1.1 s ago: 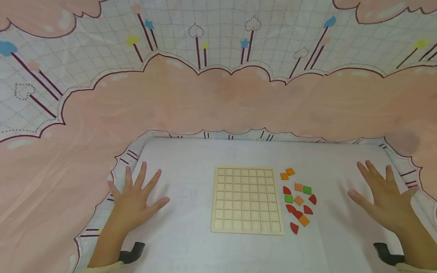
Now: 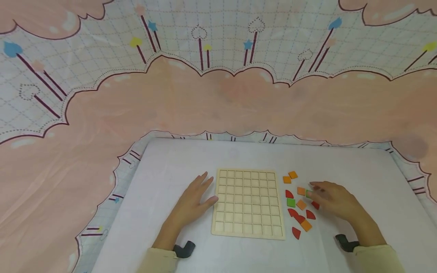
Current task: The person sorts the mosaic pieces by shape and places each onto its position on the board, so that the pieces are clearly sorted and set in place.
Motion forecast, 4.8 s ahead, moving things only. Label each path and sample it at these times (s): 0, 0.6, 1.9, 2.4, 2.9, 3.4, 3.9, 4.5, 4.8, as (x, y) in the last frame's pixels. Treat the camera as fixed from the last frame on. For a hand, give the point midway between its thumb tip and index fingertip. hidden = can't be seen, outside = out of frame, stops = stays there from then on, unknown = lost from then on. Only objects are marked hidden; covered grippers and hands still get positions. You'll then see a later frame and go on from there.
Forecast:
green square tile: (309, 194) (311, 195) (271, 185) (245, 184) (224, 186) stops
left hand: (210, 187) (216, 193) (215, 199) stops
right hand: (303, 189) (304, 197) (268, 183) (243, 183) (223, 183) (221, 185) (221, 187) (223, 188) (240, 181)

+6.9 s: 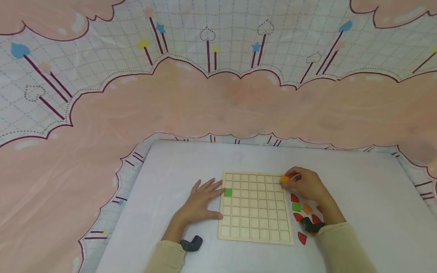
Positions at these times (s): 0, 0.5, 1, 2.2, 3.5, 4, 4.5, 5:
orange square tile: (285, 179) (263, 183) (245, 190) (237, 193) stops
right hand: (278, 181) (258, 185) (239, 192) (231, 194) (241, 190) (281, 182) (294, 181) (291, 183)

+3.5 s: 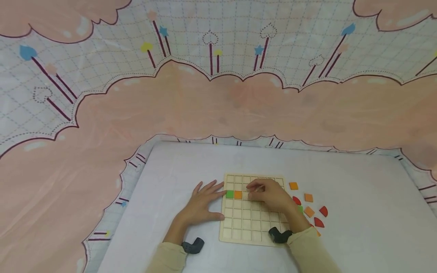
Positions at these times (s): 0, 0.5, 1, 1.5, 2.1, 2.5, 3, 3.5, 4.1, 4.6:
right hand: (243, 192) (283, 184) (296, 184) stops

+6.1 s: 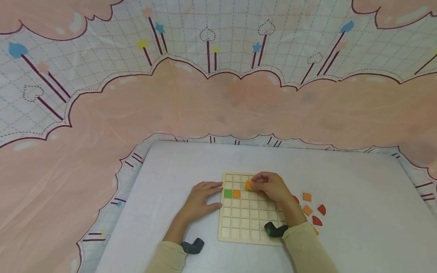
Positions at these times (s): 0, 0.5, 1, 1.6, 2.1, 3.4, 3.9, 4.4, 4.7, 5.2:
orange square tile: (249, 185) (246, 189) (246, 190) (245, 194) stops
right hand: (246, 184) (243, 187) (243, 188) (242, 192) (242, 193) (243, 194) (255, 194) (293, 190) (300, 193) (303, 197)

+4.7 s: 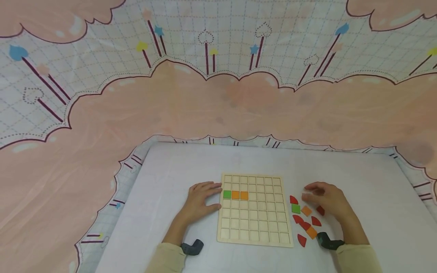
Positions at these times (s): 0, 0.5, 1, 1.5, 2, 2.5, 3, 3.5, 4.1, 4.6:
light orange square tile: (306, 197) (306, 198) (307, 197) (308, 198) (303, 193) (285, 190) (269, 190) (253, 192) stops
right hand: (298, 193) (302, 198) (303, 198) (303, 197) (298, 191) (280, 187) (265, 187) (251, 189) (249, 192) (250, 194)

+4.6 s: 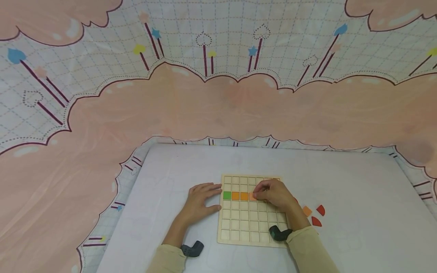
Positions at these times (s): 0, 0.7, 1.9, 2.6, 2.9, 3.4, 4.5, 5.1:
light orange square tile: (307, 211) (307, 211) (307, 211) (307, 211) (307, 211) (306, 210) (303, 201) (285, 191)
right hand: (249, 195) (249, 197) (255, 194) (293, 198) (297, 204) (299, 209) (295, 201) (277, 190)

